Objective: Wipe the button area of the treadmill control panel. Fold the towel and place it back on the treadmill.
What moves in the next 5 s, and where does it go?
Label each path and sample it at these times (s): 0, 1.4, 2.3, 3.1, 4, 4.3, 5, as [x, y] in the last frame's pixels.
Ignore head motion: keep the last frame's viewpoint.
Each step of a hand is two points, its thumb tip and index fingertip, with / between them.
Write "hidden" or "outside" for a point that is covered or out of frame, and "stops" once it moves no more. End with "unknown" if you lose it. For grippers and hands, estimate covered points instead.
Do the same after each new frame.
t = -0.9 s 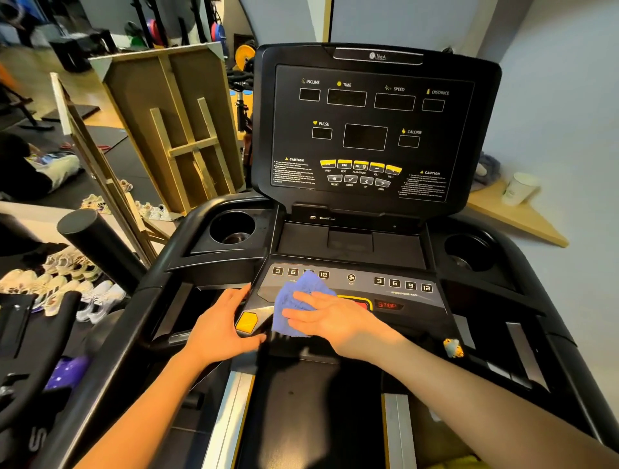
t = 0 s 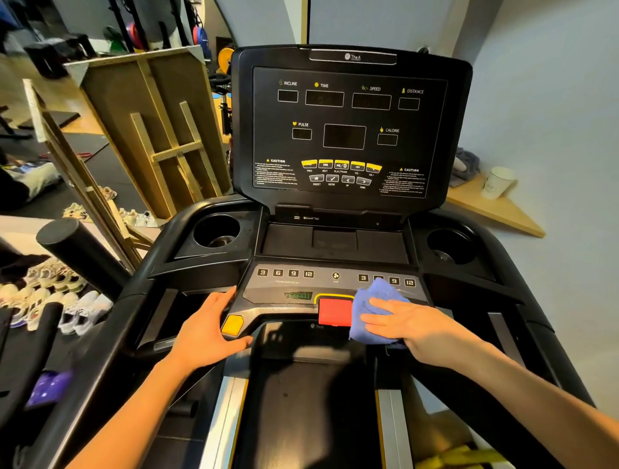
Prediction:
blue towel: [377, 311] [385, 269] [294, 289] [415, 308] [393, 282] [376, 267] [375, 282]
left hand: [252, 337]/[235, 285] [252, 338]/[236, 286] [253, 338]/[237, 287] [253, 338]/[235, 287] [330, 271]/[328, 250] [340, 277]/[329, 273] [360, 291]/[348, 291]
right hand: [398, 334]/[360, 308] [381, 294]/[372, 257] [313, 311]/[275, 291] [436, 336]/[411, 304] [373, 295]/[366, 265] [342, 275]/[355, 247] [356, 255]/[349, 257]

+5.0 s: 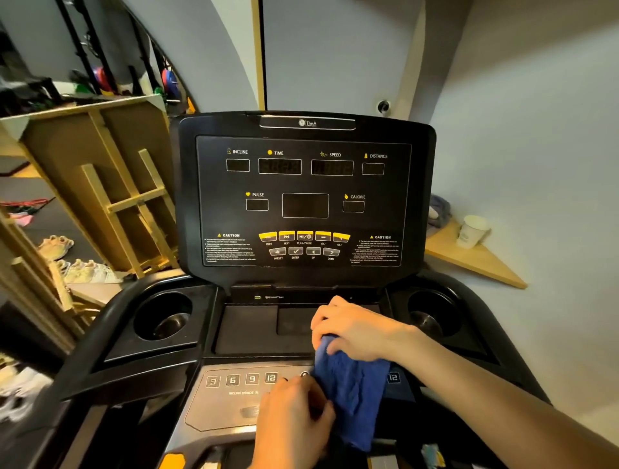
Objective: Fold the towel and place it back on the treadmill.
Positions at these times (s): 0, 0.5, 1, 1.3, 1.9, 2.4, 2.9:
blue towel: [351, 389] [354, 384] [320, 343] [306, 334] [305, 328] stops
left hand: [333, 407]/[319, 410] [324, 386]/[312, 388] [279, 320]/[282, 318] [280, 299]/[283, 295] [283, 308]/[279, 301] [287, 321]/[288, 312] [290, 341]/[290, 331]
right hand: [327, 348]/[319, 350] [336, 330]/[334, 331] [335, 301]/[334, 296] [331, 299]/[334, 295] [330, 299]/[333, 296] [323, 321]/[328, 319] [325, 336]/[328, 336]

